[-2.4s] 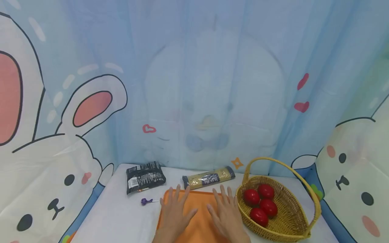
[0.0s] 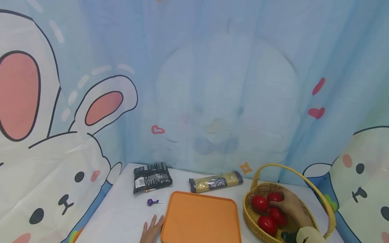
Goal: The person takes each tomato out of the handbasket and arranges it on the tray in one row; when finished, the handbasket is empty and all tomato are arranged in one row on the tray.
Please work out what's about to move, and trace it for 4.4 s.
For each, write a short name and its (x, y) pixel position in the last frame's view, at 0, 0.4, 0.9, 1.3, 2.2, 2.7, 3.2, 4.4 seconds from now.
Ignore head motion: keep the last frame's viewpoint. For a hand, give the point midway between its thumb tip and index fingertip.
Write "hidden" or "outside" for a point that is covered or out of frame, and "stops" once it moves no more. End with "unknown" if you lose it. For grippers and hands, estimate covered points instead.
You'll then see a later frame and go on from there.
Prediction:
red tomato: (275, 198) (277, 195) (272, 198) (256, 201) (222, 216) (207, 222) (191, 220) (179, 216)
right hand: (283, 196) (285, 192) (276, 194) (260, 199) (228, 213) (214, 218) (202, 217) (186, 213)

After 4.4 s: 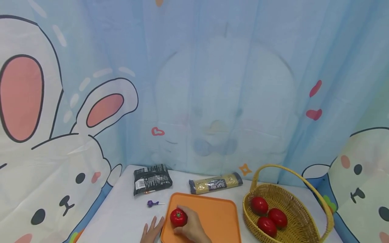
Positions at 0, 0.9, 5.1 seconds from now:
red tomato: (260, 205) (260, 205) (250, 202)
right hand: (186, 214) (187, 212) (256, 199)

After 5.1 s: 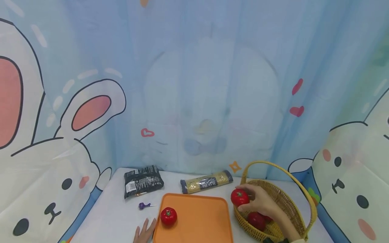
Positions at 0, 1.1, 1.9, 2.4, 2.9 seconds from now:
red tomato: (240, 198) (205, 202) (193, 214) (187, 217) (187, 217)
right hand: (245, 195) (213, 199) (201, 211) (196, 214) (196, 214)

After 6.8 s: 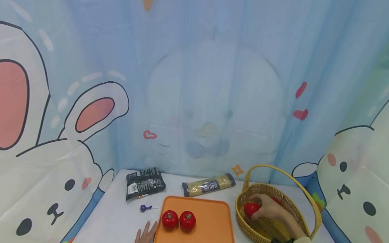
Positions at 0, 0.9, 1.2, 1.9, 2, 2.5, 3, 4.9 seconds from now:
red tomato: (252, 210) (241, 209) (235, 213) (219, 217) (217, 219) (209, 223) (206, 223) (206, 223)
right hand: (260, 205) (247, 207) (241, 211) (226, 216) (224, 217) (217, 221) (214, 221) (279, 196)

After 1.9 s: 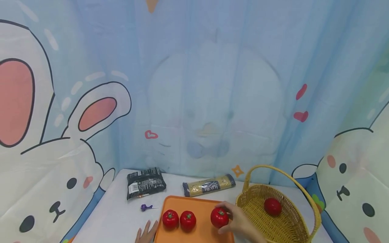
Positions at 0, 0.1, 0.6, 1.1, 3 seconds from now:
red tomato: (219, 217) (217, 219) (209, 223) (207, 223) (206, 223)
right hand: (227, 216) (224, 217) (217, 221) (214, 221) (279, 197)

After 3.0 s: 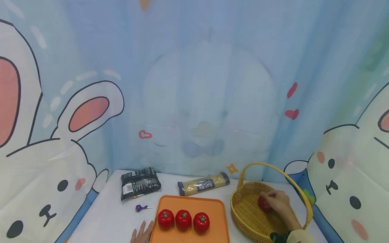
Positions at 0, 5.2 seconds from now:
red tomato: (265, 203) (218, 223)
right hand: (271, 193) (224, 221)

